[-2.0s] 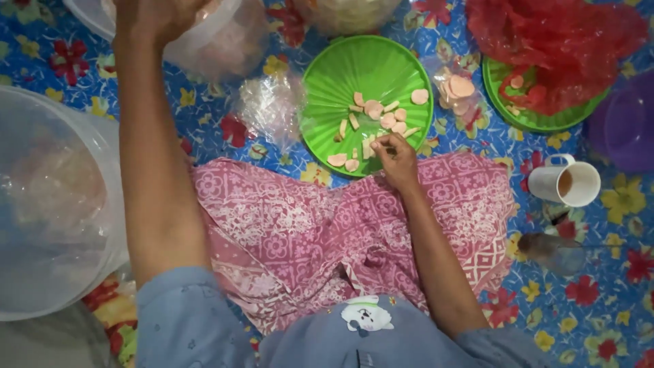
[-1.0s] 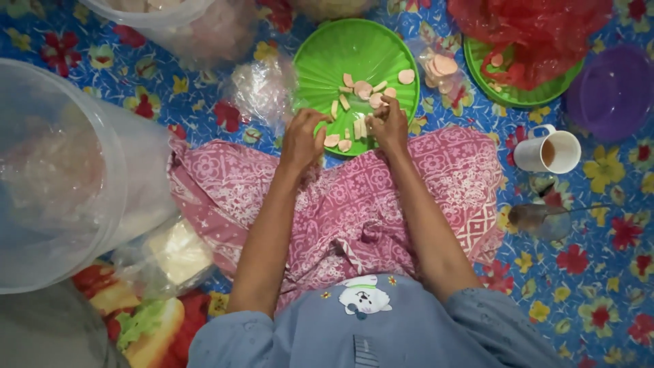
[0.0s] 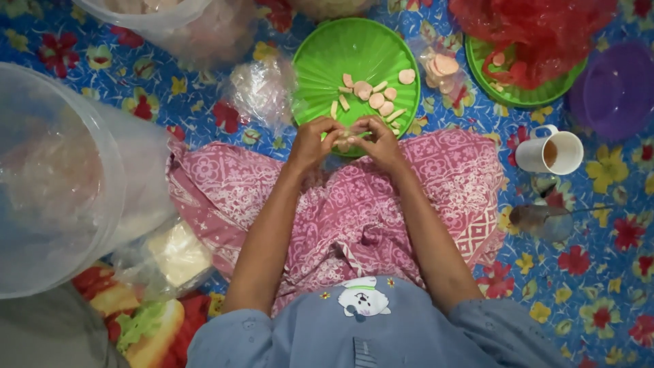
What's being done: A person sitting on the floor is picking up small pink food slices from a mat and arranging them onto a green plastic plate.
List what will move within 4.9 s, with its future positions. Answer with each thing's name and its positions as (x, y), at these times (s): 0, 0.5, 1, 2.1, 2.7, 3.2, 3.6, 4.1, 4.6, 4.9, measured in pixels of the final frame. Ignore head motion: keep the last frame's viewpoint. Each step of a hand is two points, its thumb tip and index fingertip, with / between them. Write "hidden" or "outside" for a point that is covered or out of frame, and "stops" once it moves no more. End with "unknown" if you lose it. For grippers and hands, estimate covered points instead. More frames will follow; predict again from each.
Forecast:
small clear packet of pink slices: (445, 64) (445, 64) (445, 64) (445, 64) (445, 64) (445, 64) (450, 61) (439, 66) (373, 113) (351, 123)
left hand: (342, 134)/(342, 131) (346, 133)/(344, 135) (343, 126)/(337, 130) outside (229, 56)/(218, 34) (313, 110)/(321, 101) (315, 110)/(323, 102) (316, 113)/(325, 104) (335, 118)/(324, 100) (330, 119)/(327, 119)
right hand: (350, 140)/(354, 129) (350, 135)/(353, 131) (355, 129)/(359, 128) (369, 125)/(368, 122) (367, 123)/(365, 120) (412, 99)/(413, 96) (426, 84)/(440, 70) (454, 73)/(456, 71) (396, 109)/(397, 110) (368, 128)/(376, 116)

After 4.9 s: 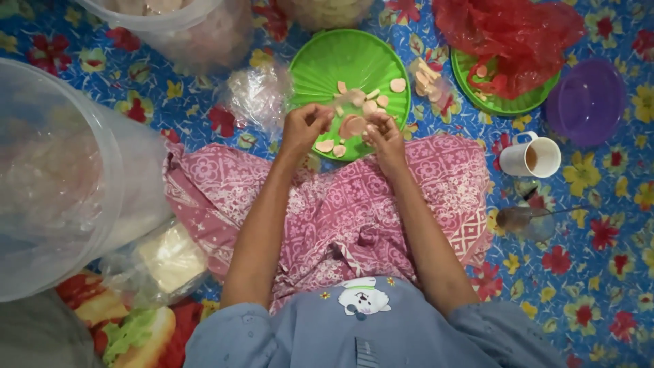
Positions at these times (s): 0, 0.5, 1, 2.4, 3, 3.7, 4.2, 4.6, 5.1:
small clear packet of pink slices: (352, 123) (346, 146) (347, 143) hidden hidden hidden hidden hidden hidden
small clear packet of sticks and slices: (425, 76) (425, 76) (425, 76) (425, 76) (425, 76) (425, 76) (428, 76) (434, 64) (372, 102)
left hand: (332, 117)/(330, 117) (342, 147)/(344, 138) (346, 140)/(342, 139) outside (304, 110)/(309, 98) (318, 122)/(325, 119) (322, 123)/(331, 120) (320, 126)/(328, 119) (331, 116)/(332, 104)
right hand: (368, 127)/(375, 115) (352, 143)/(357, 137) (354, 138)/(358, 135) (373, 121)/(372, 119) (369, 123)/(368, 123) (440, 98)/(445, 96) (444, 91)/(444, 92) (449, 76)/(453, 76) (395, 102)/(396, 103)

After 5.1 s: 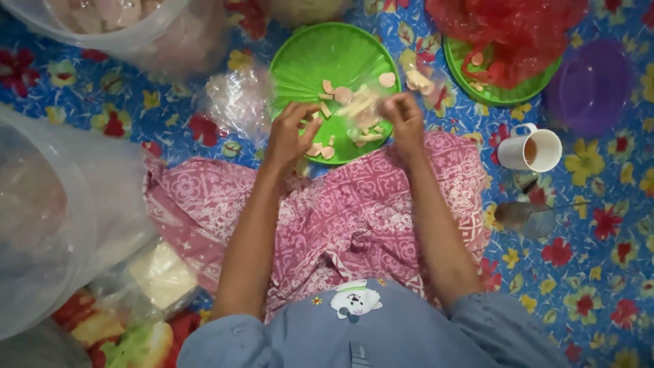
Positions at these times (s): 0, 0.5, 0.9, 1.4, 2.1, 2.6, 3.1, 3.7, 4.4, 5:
small clear packet of sticks and slices: (361, 105) (327, 151) (324, 161) (330, 162) (331, 153) (270, 95) hidden hidden hidden hidden
left hand: (320, 120)/(320, 107) (318, 129)/(316, 124) (325, 142)/(323, 137) (331, 151)/(330, 148) (331, 142)/(323, 143) (254, 92)/(251, 82) outside (265, 109)/(270, 89) (304, 141)/(309, 134) (323, 130)/(321, 113)
right hand: (386, 102)/(387, 102) (353, 128)/(353, 128) (344, 148)/(343, 135) (339, 147)/(341, 147) (345, 136)/(348, 139) (358, 129)/(356, 132) (362, 128)/(360, 131) (364, 122)/(370, 111) (358, 124)/(366, 112) (339, 128)/(342, 127)

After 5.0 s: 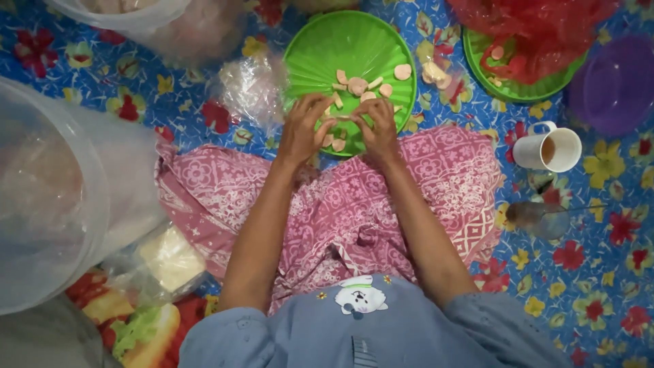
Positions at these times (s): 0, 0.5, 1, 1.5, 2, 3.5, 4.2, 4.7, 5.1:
small clear packet of pale snack pieces: (434, 74) (434, 74) (434, 74) (434, 74) (434, 74) (448, 67) (339, 141) (338, 143) (326, 110)
left hand: (334, 119)/(334, 101) (338, 120)/(338, 118) (333, 118)/(327, 121) (125, 8)/outside (123, 2)/outside (317, 117)/(323, 114) (337, 132)/(337, 128) (339, 131)/(332, 133) (314, 111)/(316, 107)
right hand: (351, 118)/(354, 116) (343, 119)/(345, 115) (352, 110)/(358, 112) (357, 119)/(358, 118) (359, 117)/(361, 116) (458, 74)/(479, 60) (350, 135)/(351, 130) (350, 134)/(353, 133) (372, 119)/(371, 121)

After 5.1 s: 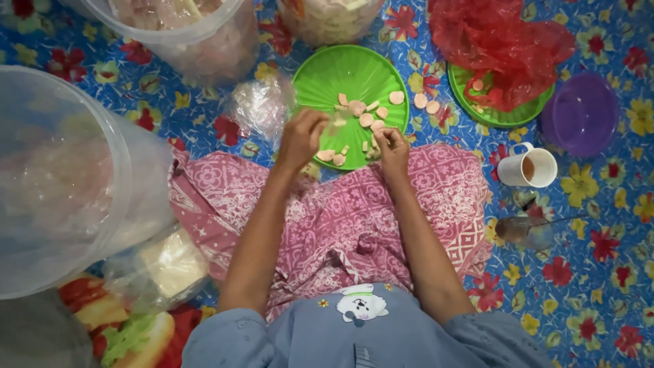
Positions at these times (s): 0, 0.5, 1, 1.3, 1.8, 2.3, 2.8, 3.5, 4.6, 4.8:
small clear packet with two pink slices: (426, 103) (426, 103) (426, 103) (426, 103) (426, 103) (426, 103) (433, 100) (350, 146) (351, 156) (350, 155)
left hand: (325, 122)/(327, 119) outside outside (295, 92)/(298, 68) (319, 121)/(325, 117) (319, 125)/(325, 121) (319, 126)/(326, 123) (349, 146)/(348, 117) (349, 150)/(349, 147) (351, 149)/(351, 145)
right hand: (377, 133)/(376, 135) (368, 140)/(367, 139) (367, 139)/(368, 139) (368, 140)/(369, 139) (424, 113)/(429, 110) (439, 115)/(448, 116) (444, 110)/(445, 115) (360, 146)/(363, 142) (353, 152)/(354, 149) (354, 150)/(356, 150)

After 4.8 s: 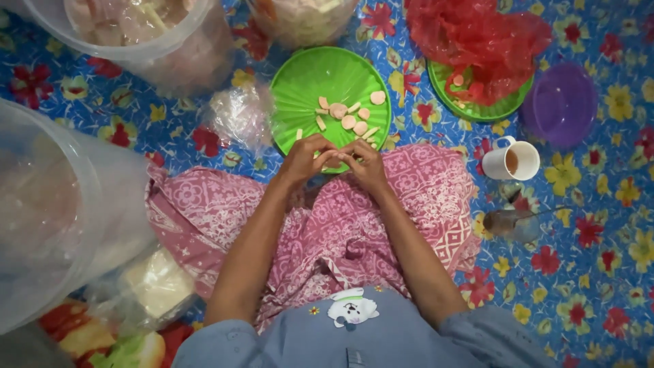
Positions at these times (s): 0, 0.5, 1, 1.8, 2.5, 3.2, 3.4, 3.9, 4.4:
left hand: (335, 155)/(335, 151) (335, 151)/(326, 153) (329, 147)/(326, 148) (131, 10)/(127, 7) (255, 142)/(260, 128) (267, 142)/(249, 123) (260, 133)/(243, 112) (244, 122)/(250, 122) (225, 101)/(228, 100)
right hand: (338, 156)/(340, 155) (341, 150)/(345, 152) (355, 140)/(352, 148) (355, 145)/(354, 141) (353, 152)/(352, 148) (350, 153)/(350, 149) stops

